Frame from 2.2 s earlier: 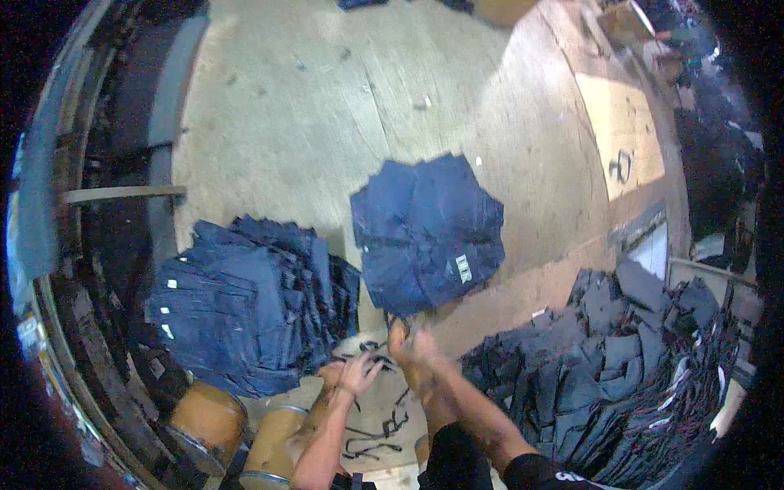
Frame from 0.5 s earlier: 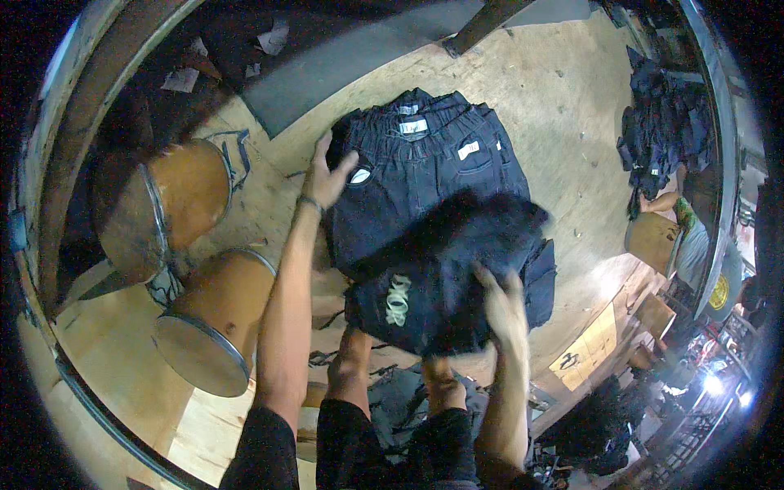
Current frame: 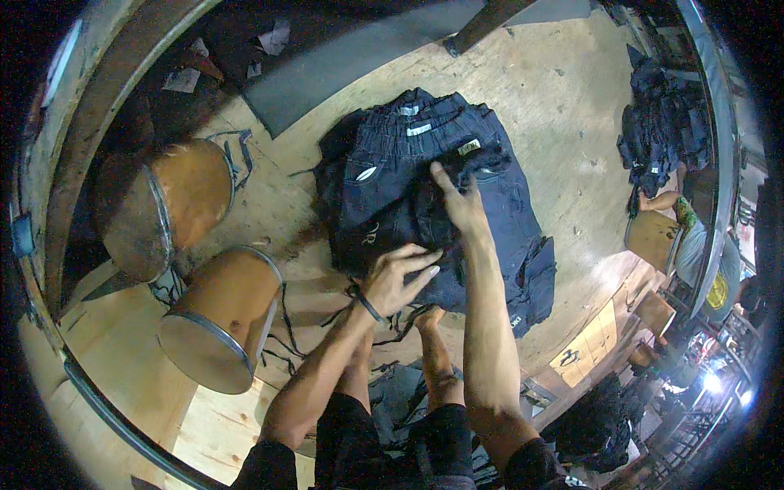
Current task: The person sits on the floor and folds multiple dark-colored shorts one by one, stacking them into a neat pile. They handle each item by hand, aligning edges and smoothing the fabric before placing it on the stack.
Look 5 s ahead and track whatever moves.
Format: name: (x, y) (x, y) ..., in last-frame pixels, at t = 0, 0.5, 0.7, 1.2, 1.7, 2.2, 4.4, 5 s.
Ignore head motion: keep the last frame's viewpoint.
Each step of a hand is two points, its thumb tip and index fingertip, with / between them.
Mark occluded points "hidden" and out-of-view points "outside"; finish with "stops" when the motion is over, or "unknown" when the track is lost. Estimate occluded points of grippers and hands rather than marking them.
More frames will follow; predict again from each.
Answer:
bunch of dark denim shorts: (429, 214) (428, 210) (425, 231) (435, 211) (441, 264) (486, 313) (542, 301) (542, 301)
bunch of dark denim shorts: hidden hidden hidden hidden hidden (486, 206) (460, 223) (462, 252)
left hand: (428, 267)/(430, 249) (428, 247)/(427, 236) (365, 129)/(336, 130) (431, 246)/(428, 236) (424, 145)/(409, 126) (447, 342)/(447, 329) (394, 230)/(335, 213) (404, 214)/(360, 199)
right hand: (445, 167)/(465, 170) (433, 188)/(450, 175) (452, 228)/(459, 215) (442, 189)/(454, 188) (491, 265)/(486, 275) (484, 355)/(495, 329) (465, 257)/(498, 224) (480, 273)/(507, 244)

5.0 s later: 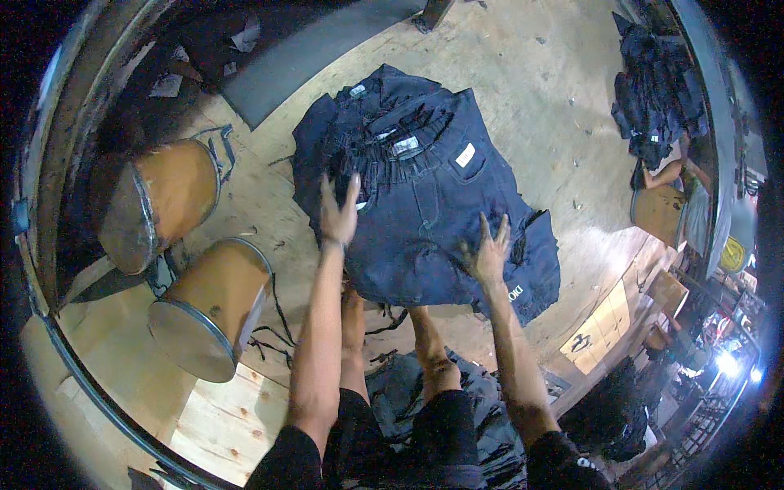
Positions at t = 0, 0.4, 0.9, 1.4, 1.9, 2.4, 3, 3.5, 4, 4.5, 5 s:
bunch of dark denim shorts: (423, 214) (426, 223) (424, 251) (449, 260) (435, 242) (430, 241) (545, 336) (594, 362) (536, 282) (530, 275) (530, 275)
left hand: (361, 181)/(323, 173) (442, 284)/(432, 254) (378, 255)/(357, 231) (391, 224)/(373, 226) (409, 231)/(388, 228) (388, 267)/(370, 254) (498, 331)/(502, 298) (559, 350)/(556, 329) (477, 281)/(467, 261) (495, 271)/(521, 244) (488, 302)/(495, 286)
right hand: (459, 244)/(486, 211) (455, 219)/(459, 212) (444, 247)/(478, 239) (481, 247)/(490, 255) (463, 217)/(456, 233) (411, 216)/(460, 219) (529, 365)/(540, 347) (579, 382)/(587, 371) (511, 259)/(527, 263) (515, 288)/(538, 286) (484, 302)/(505, 296)

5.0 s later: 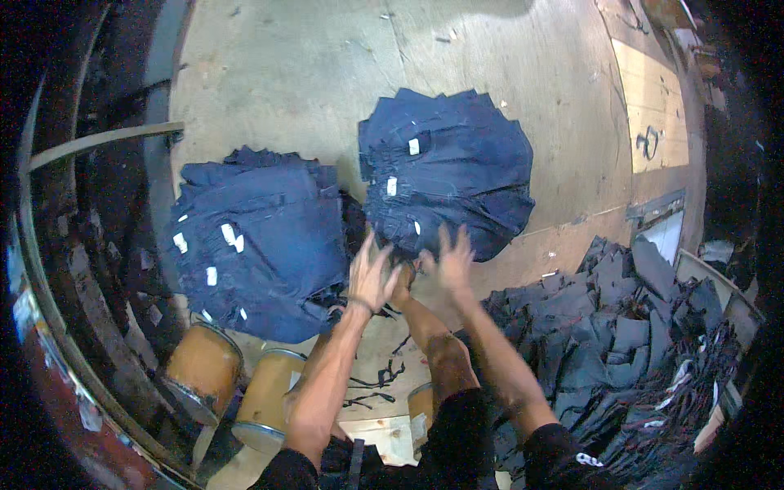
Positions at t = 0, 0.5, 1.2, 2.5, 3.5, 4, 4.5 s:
bunch of dark denim shorts: (260, 247) (262, 256) (257, 274) (273, 287) (234, 287) (229, 294) (308, 305)
left hand: (397, 268)/(388, 245) (235, 302)/(218, 302) (258, 320)/(249, 308) (235, 297)/(217, 298) (240, 318)/(245, 312) (203, 311)/(191, 299) (251, 337)/(236, 318)
right hand: (424, 254)/(446, 224) (298, 319)/(294, 283) (251, 269)/(278, 236) (292, 293)/(287, 255) (212, 285)/(239, 249) (197, 280)/(235, 261) (380, 335)/(403, 303)

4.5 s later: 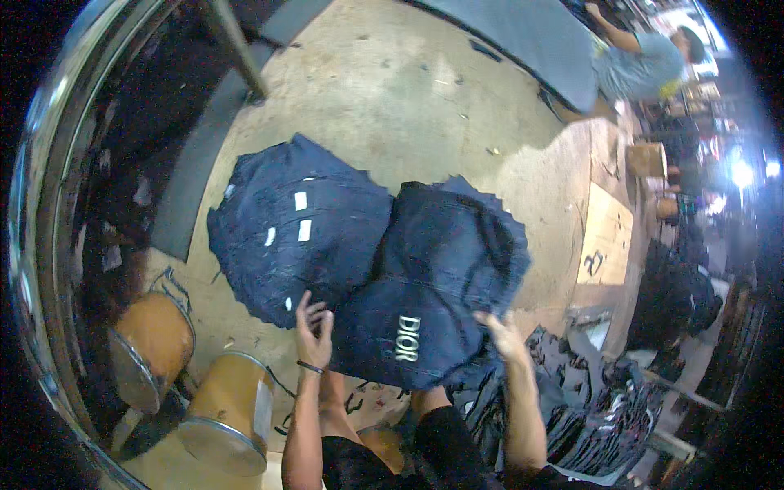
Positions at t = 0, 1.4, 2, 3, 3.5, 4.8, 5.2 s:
bunch of dark denim shorts: (429, 288) (421, 248) (421, 248) (421, 248) (421, 248) hidden hidden
bunch of dark denim shorts: (300, 233) (313, 261) (334, 274) (328, 268) (351, 264) (481, 244) (472, 244)
left hand: (329, 313)/(307, 292) (278, 266)/(243, 263) (274, 272)/(256, 269) (279, 276)/(263, 277) (313, 300)/(311, 293) (470, 260)/(469, 241) (452, 250)/(453, 212)
right hand: (478, 316)/(483, 302) (317, 267)/(329, 252) (362, 266)/(382, 243) (331, 263)/(353, 230) (360, 269)/(365, 253) (461, 252)/(467, 243) (469, 260)/(485, 248)

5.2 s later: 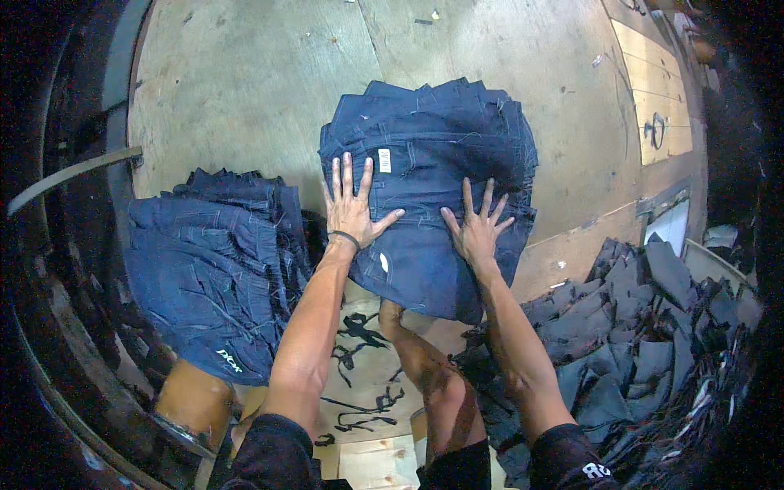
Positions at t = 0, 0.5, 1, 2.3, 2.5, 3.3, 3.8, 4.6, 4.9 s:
bunch of dark denim shorts: (211, 282) (211, 282) (205, 300) (195, 317) (193, 325) (197, 332) (178, 329) (256, 379) (339, 343)
left hand: (399, 213)/(366, 155) (315, 314)/(299, 292) (247, 325)/(222, 307) (226, 375)/(224, 367) (232, 353)/(230, 348) (234, 367)/(216, 358) (237, 378)/(221, 366) (258, 428)/(221, 383) (392, 444)/(285, 333)
right hand: (445, 211)/(468, 180) (311, 280)/(322, 242) (222, 309)/(223, 285) (214, 272)/(217, 246) (197, 358)/(212, 341) (216, 358)/(229, 341) (196, 369)/(200, 340) (313, 384)/(327, 348) (492, 281)/(476, 222)

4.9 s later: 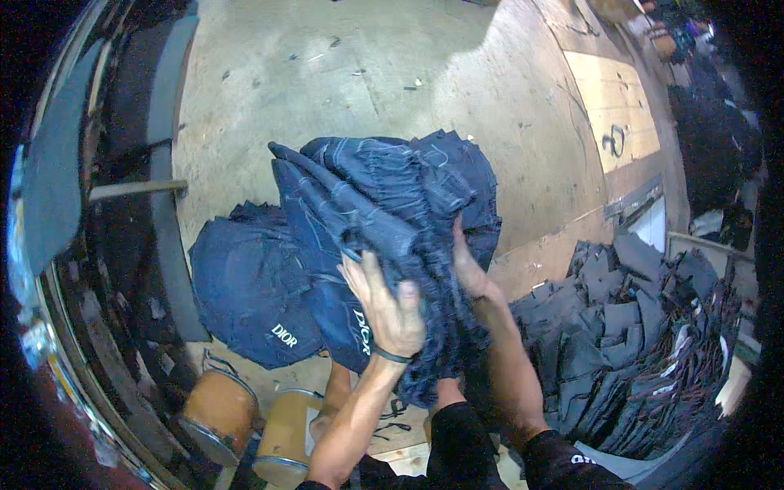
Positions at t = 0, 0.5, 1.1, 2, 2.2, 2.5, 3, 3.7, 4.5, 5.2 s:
bunch of dark denim shorts: (386, 251) (429, 216) (415, 208) (415, 208) (415, 208) (415, 208) (415, 208) (415, 208) (415, 208) hidden
bunch of dark denim shorts: (251, 288) (251, 288) (251, 288) (285, 286) (283, 284) (283, 287) (280, 281) (283, 291) (311, 287) (421, 219)
left hand: (412, 283)/(363, 247) (414, 259)/(412, 227) (388, 317)/(379, 301) (281, 327)/(283, 324) (296, 326)/(291, 321) (293, 330)/(299, 332) (294, 324)/(284, 325) (267, 339)/(252, 336) (294, 369)/(283, 340) (465, 247)/(454, 219)
right hand: (445, 222)/(443, 211) (481, 231)/(509, 215) (408, 275)/(414, 253) (317, 259)/(321, 233) (302, 302)/(301, 289) (298, 248)/(302, 224) (304, 279)/(306, 258) (312, 244)/(310, 221) (308, 325)/(302, 303) (501, 217)/(482, 225)

